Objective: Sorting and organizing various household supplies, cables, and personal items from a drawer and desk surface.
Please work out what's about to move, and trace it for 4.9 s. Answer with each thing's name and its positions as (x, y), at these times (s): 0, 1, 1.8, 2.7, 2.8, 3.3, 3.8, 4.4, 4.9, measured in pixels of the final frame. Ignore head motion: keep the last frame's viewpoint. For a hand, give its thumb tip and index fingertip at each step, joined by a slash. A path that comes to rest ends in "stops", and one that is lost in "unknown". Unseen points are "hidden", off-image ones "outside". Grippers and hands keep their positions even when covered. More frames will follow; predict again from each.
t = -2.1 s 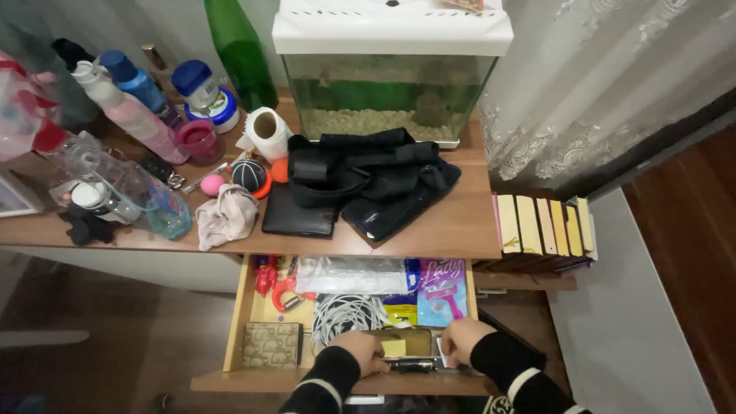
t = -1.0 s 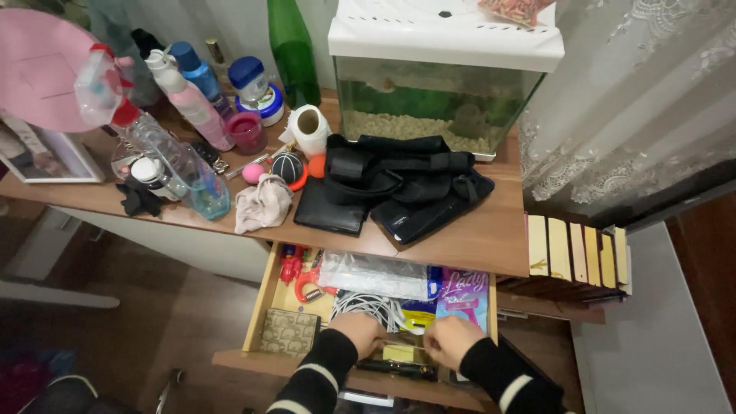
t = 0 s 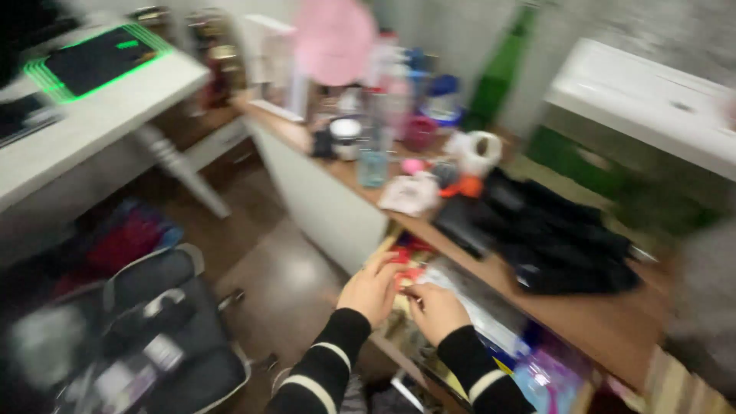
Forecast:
white 502 glue box: (164, 352) (164, 352) (164, 352) (155, 348) (147, 354) (73, 366) (166, 277) (339, 249) (383, 257)
black perforated tray: hidden (167, 366) (167, 366) (130, 360) (125, 359) (99, 354) (186, 279) (357, 259) (400, 269)
black fabric pouch: hidden (160, 329) (160, 329) (140, 319) (135, 319) (73, 303) (184, 239) (408, 293) (409, 314)
left hand: (394, 283)/(406, 268) (100, 400)/(100, 382) (132, 367)/(132, 362) (161, 346)/(150, 361) (152, 353)/(147, 362) (81, 349)/(83, 357) (181, 271)/(180, 267) (359, 252)/(351, 239) (400, 251)/(391, 247)
right hand: (413, 301)/(404, 293) (132, 356)/(129, 358) (177, 335)/(166, 312) (159, 325)/(163, 321) (159, 321)/(152, 320) (96, 320)/(100, 300) (209, 281)/(225, 244) (432, 324)/(414, 300) (421, 293)/(417, 284)

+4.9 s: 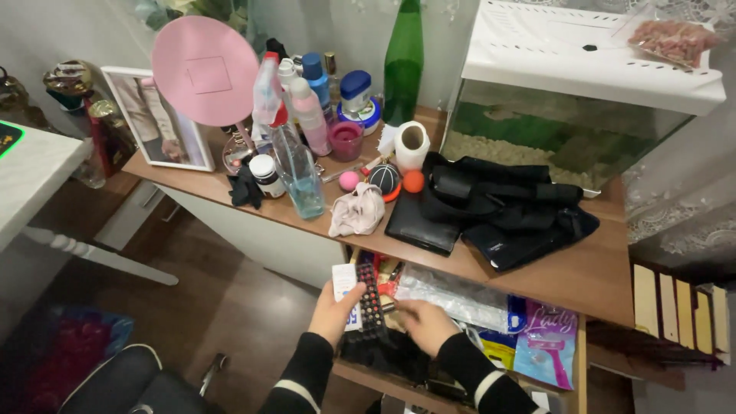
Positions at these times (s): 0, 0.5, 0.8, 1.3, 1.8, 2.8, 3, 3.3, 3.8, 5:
white 502 glue box: (347, 294) (344, 288) (350, 297) (388, 314) (402, 368) stops
black perforated tray: (369, 304) (384, 322) (363, 331) stops
left hand: (362, 285)/(352, 279) (355, 284)/(348, 281) (351, 286)/(347, 279) (380, 299)/(384, 294) (372, 322)/(379, 309) outside outside outside outside outside
right hand: (401, 315)/(393, 305) (382, 338)/(398, 325) (378, 343)/(379, 336) (386, 318)/(385, 312) (410, 373)/(418, 354) outside outside outside/(144, 413) outside/(149, 406) outside

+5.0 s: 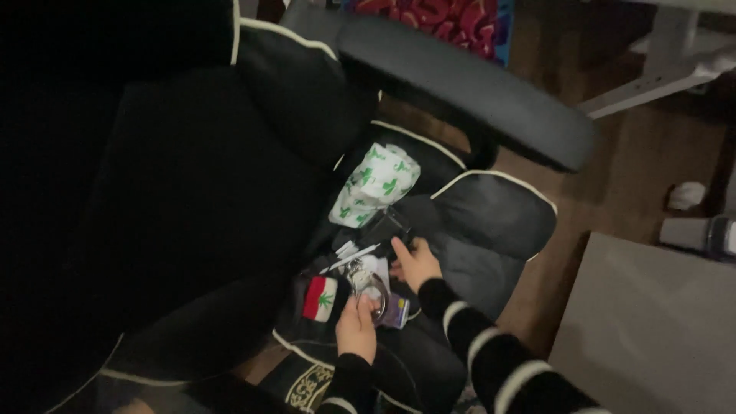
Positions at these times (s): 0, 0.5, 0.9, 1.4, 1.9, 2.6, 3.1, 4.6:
metal handcuffs: (368, 290) (358, 297) (467, 317) outside outside outside outside hidden
black phone holder clamp: (393, 230) (440, 252) outside outside outside outside hidden hidden
left hand: (363, 298)/(374, 306) (356, 307)/(364, 315) (461, 345)/(459, 351) outside outside outside outside (353, 333)/(358, 324)
right hand: (394, 240)/(408, 243) (448, 268)/(449, 265) outside outside outside outside outside (420, 380)/(419, 372)

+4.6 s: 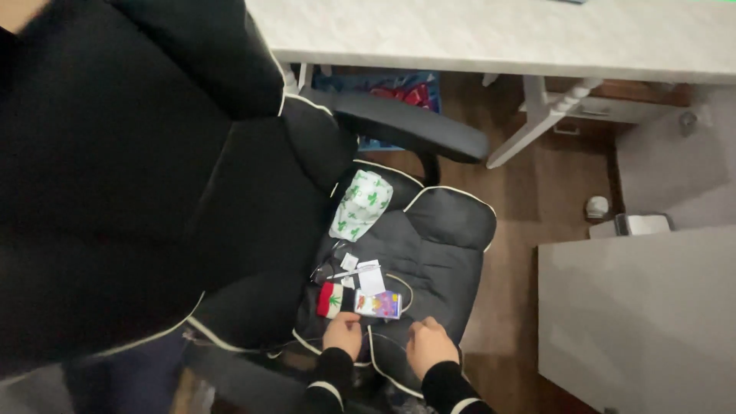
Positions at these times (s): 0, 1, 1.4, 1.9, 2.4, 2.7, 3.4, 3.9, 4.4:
colorful card box: (378, 304) (373, 306) (361, 303) (344, 315) (349, 310) (334, 303) (337, 303) (330, 299) (320, 293)
white card: (370, 278) (370, 278) (370, 278) (366, 291) (356, 301) (340, 305) (345, 304) (337, 303) (329, 298)
small white packet: (350, 261) (350, 261) (350, 261) (350, 261) (350, 261) (350, 261) (339, 285) hidden hidden
left hand: (354, 325)/(357, 319) (337, 323)/(331, 310) (364, 297)/(354, 296) (341, 308)/(329, 312) (339, 305)/(339, 302) (333, 294)/(323, 303) (333, 298)/(328, 300) (328, 290)/(314, 298) (319, 284)/(307, 289)
right hand: (414, 339)/(412, 337) (376, 308)/(377, 312) (365, 307)/(362, 288) (365, 297)/(382, 283) (363, 290)/(358, 287) (358, 271)/(359, 266) (346, 281)/(347, 287) (341, 266)/(333, 251) (338, 271)/(345, 267)

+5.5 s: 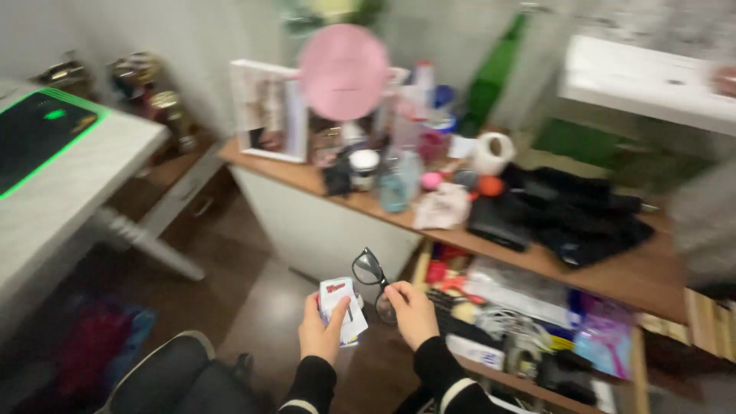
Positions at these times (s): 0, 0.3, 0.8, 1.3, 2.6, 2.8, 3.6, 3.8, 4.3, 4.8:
red, white and black leaf wristband: hidden hidden hidden hidden hidden hidden (475, 293) (490, 301) stops
colorful card box: (340, 310) (457, 293) (509, 296) (509, 288) (508, 299) (514, 307) (503, 306) (450, 293) (466, 292) (463, 293)
white card: (348, 315) (464, 299) (516, 301) (515, 294) (515, 300) (519, 307) (510, 305) (455, 294) (473, 297) (468, 299)
black-framed glasses: (377, 285) (490, 300) (559, 311) (553, 316) hidden hidden (568, 311) stops
left hand: (344, 301)/(329, 296) (451, 285)/(430, 281) (498, 288)/(476, 284) (501, 282)/(471, 274) (490, 302)/(478, 307) (500, 309)/(483, 312) (482, 309)/(473, 302) (430, 295)/(418, 293) (453, 301)/(448, 285) (466, 326)/(449, 298)
right hand: (389, 290)/(384, 300) (505, 306)/(504, 313) (574, 321)/(571, 324) (563, 333)/(561, 322) (508, 301)/(515, 293) (516, 309)/(519, 303) (536, 314)/(537, 322) (520, 315)/(522, 321) (513, 324)/(513, 327) (506, 325)/(506, 328)

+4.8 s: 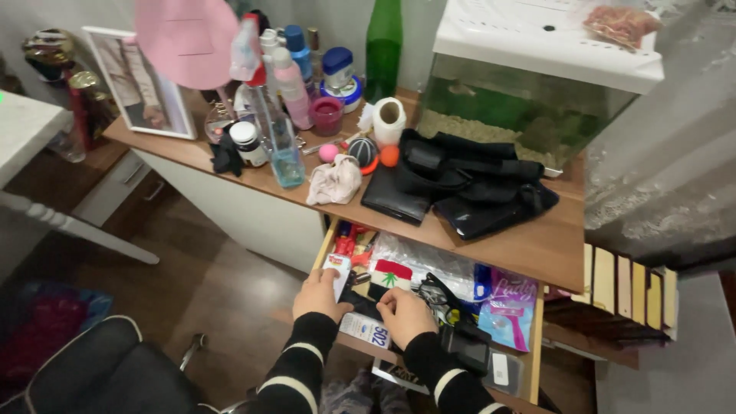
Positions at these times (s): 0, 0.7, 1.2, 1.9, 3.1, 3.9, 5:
white card: (338, 279) (280, 303) hidden hidden hidden hidden hidden
white pen: hidden outside outside outside outside (246, 263) (429, 325)
white bag with green print: hidden outside outside outside outside (187, 282) (385, 290)
left hand: (350, 307)/(337, 278) (152, 340)/(154, 332) outside outside outside (182, 293)/(180, 280) (391, 296)/(380, 281)
right hand: (380, 305)/(382, 308) (159, 339)/(165, 338) outside outside outside (227, 265)/(249, 270) (438, 328)/(428, 328)

